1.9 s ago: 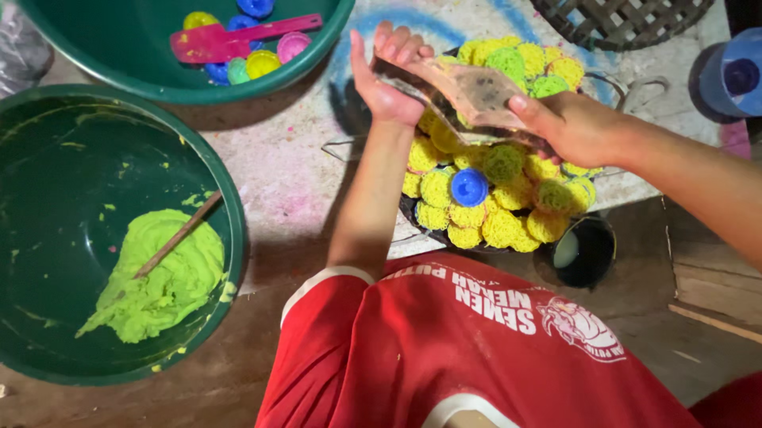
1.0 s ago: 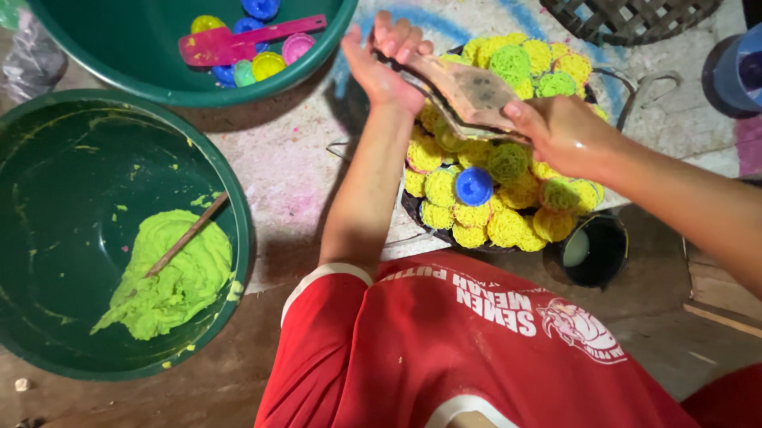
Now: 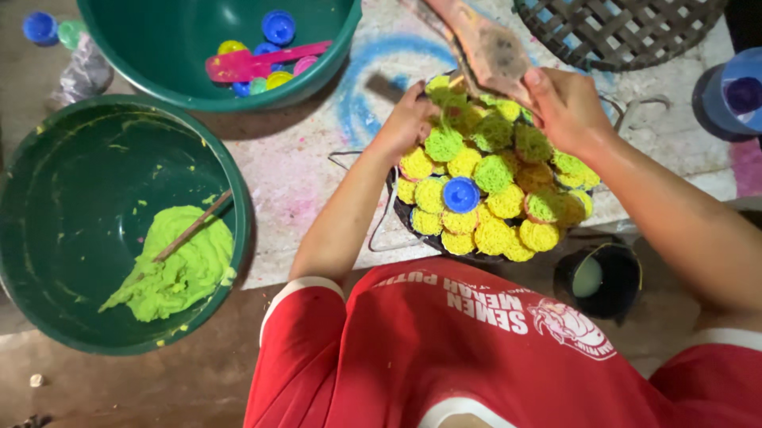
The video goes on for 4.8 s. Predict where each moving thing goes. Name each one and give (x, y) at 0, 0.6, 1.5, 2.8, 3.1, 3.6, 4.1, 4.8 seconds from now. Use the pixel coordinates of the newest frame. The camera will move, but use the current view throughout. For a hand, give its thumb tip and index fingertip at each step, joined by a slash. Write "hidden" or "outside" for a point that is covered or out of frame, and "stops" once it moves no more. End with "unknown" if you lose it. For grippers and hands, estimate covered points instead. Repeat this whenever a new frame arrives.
wooden press plunger with white piston: (494, 55) (495, 97) (186, 402) outside outside (23, 286) (2, 284) outside
wooden press base with brass barrel: (464, 74) (443, 127) outside outside (2, 366) (51, 355) (38, 357) outside
wooden spatula: (193, 226) (193, 226) (193, 226) (203, 322) (190, 278) (113, 312) (138, 297) (76, 300)
left hand: (428, 93)/(427, 78) (431, 161)/(426, 89) outside (1, 343)/outside (45, 345)/outside (75, 322)/outside (48, 336)/outside (7, 334)/outside
right hand: (530, 74)/(531, 110) (543, 154)/(539, 148) (214, 374)/(202, 346) (200, 361)/(175, 340) (145, 323)/(149, 306) (54, 385)/(29, 373) (73, 360)/(59, 344) (33, 359)/(13, 344)

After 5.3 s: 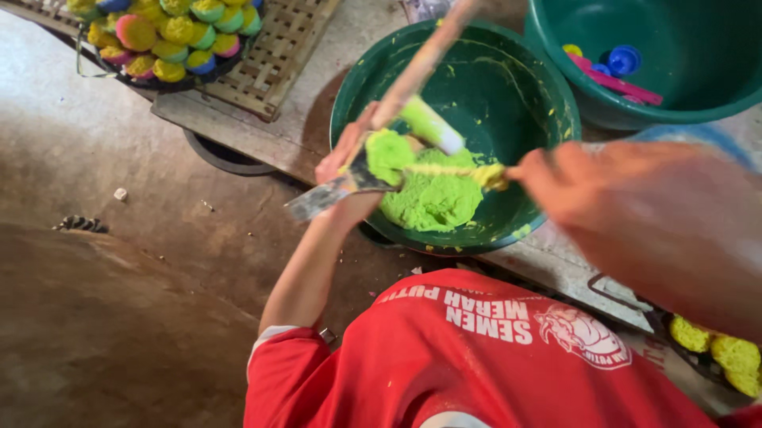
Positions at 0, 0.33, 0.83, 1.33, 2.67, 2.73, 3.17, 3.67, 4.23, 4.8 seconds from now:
wooden press plunger with white piston: (407, 97) (432, 118) (372, 55) (328, 22) outside outside outside outside outside outside
wooden press base with brass barrel: (369, 169) (391, 186) (361, 131) (340, 93) outside outside outside outside outside outside
wooden spatula: (512, 175) (504, 189) (440, 190) (441, 187) (490, 155) stops
left hand: (409, 160)/(391, 112) (419, 167)/(406, 122) (389, 119)/(364, 90) (306, 79)/(304, 46) outside outside outside outside outside outside
right hand: (545, 193)/(541, 174) (483, 191)/(467, 168) (455, 205)/(438, 167) (462, 201)/(448, 174) outside outside outside outside outside outside

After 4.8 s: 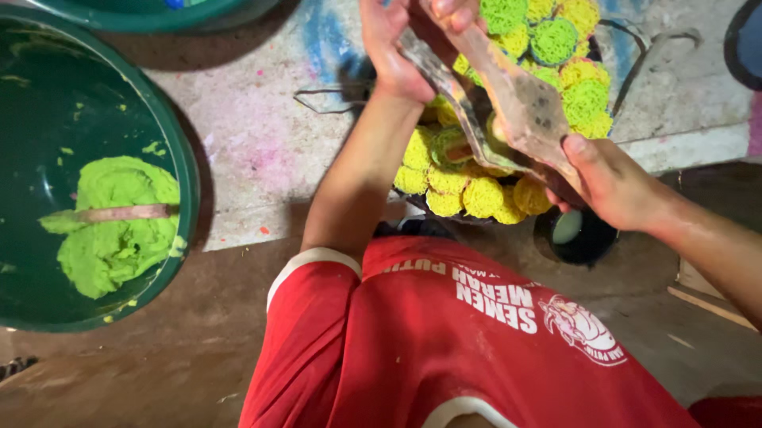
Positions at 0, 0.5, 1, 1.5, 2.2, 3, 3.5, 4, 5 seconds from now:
wooden press plunger with white piston: (532, 113) (536, 103) (711, 110) (636, 180) (584, 235) (660, 292) (701, 304) (670, 198) (495, 92)
wooden press base with brass barrel: (482, 137) (479, 112) (651, 82) (593, 139) (557, 179) (634, 223) (677, 244) (624, 165) (464, 120)
small yellow plastic mold: outside outside outside outside outside (422, 84) (480, 149) (446, 143) (461, 139)
small blue plastic mold: outside outside outside outside outside (446, 97) (524, 186) stops
left hand: outside/(423, 8) (417, 52)/(437, 45) (333, 126)/(346, 47) (215, 2)/outside outside (411, 130)/(460, 38) (468, 182)/(501, 122) (446, 168)/(445, 96) (347, 16)/(392, 31)
right hand: (580, 128)/(552, 172) (582, 138)/(546, 158) (695, 176)/(642, 132) (631, 233)/(587, 194) (577, 267)/(576, 207) (613, 335)/(598, 253) (675, 345)/(646, 276) (673, 255)/(603, 223) (536, 115)/(552, 145)

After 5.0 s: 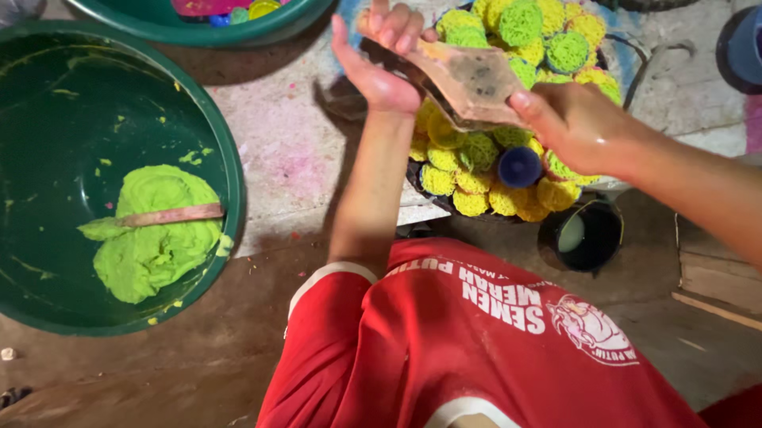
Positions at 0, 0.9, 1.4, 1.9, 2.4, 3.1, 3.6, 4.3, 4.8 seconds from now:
wooden press plunger with white piston: (474, 81) (486, 73) (499, 53) (541, 33) (412, 422) (134, 396) (87, 287) (81, 304) (66, 301)
wooden press base with brass barrel: (446, 109) (460, 103) (464, 81) (496, 49) (352, 382) outside (67, 356) (58, 368) (57, 372)
left hand: (333, 16)/(375, 29) outside/(389, 16) outside (415, 175)/(428, 114) (372, 343)/(377, 322) outside (109, 381)/(116, 364) (99, 387)/(107, 368) (99, 382)/(99, 367)
right hand: (513, 99)/(532, 132) (529, 91)/(537, 114) (549, 74)/(559, 114) (583, 62)/(569, 102) (462, 395)/(424, 297) (151, 370)/(140, 355) outside outside (119, 340)/(82, 334)

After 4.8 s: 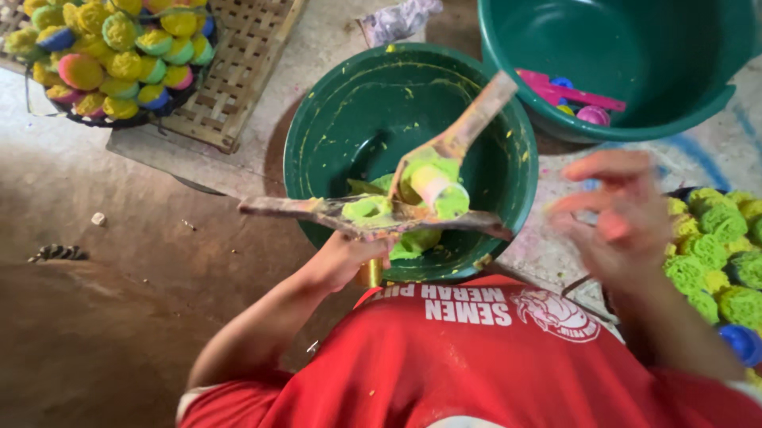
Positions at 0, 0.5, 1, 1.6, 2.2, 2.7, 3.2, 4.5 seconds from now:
wooden press plunger with white piston: (431, 174) (379, 141) (307, 125) (319, 119) (414, 118) (415, 119) (399, 120) (387, 122)
wooden press base with brass barrel: (369, 215) (332, 209) (309, 205) (321, 197) (383, 183) (370, 189) (348, 194) (346, 196)
wooden spatula: (455, 185) (455, 185) (457, 176) (439, 225) (513, 132) (518, 167) (502, 173) (508, 191)
left hand: (391, 243)/(395, 233) (364, 235)/(360, 214) (351, 197)/(316, 174) (358, 184)/(316, 155) (408, 192)/(382, 131) (389, 193)/(375, 127) (392, 183)/(373, 132) (381, 176)/(358, 129)
right hand: (546, 221)/(566, 199) (580, 251)/(564, 219) (469, 185)/(465, 178) (468, 243)/(435, 223) (477, 173)/(469, 159) (472, 196)/(464, 185) (541, 192)/(512, 166) (476, 213)/(452, 186)

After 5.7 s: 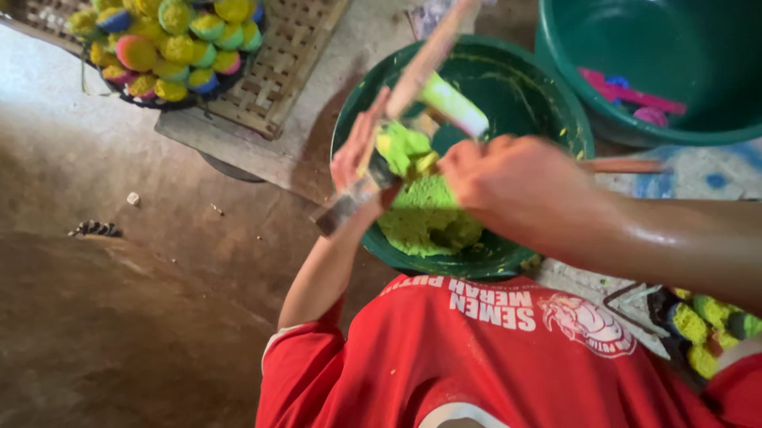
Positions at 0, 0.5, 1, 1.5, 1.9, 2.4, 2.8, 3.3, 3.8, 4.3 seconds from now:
wooden press plunger with white piston: (423, 83) (349, 24) (313, 4) (633, 141) outside outside outside outside outside outside
wooden press base with brass barrel: (383, 169) (347, 109) (321, 82) (518, 196) (653, 257) outside outside outside outside outside
wooden spatula: (524, 164) (453, 188) (457, 180) (440, 153) (426, 131) stops
left hand: (405, 136)/(385, 94) (369, 87)/(342, 61) (352, 78)/(319, 53) (515, 243)/(550, 210) (676, 274)/(665, 240) outside outside outside outside outside
right hand: (480, 175)/(473, 162) (455, 190)/(441, 160) (462, 189)/(452, 167) (724, 120)/(737, 10) outside outside outside outside outside outside

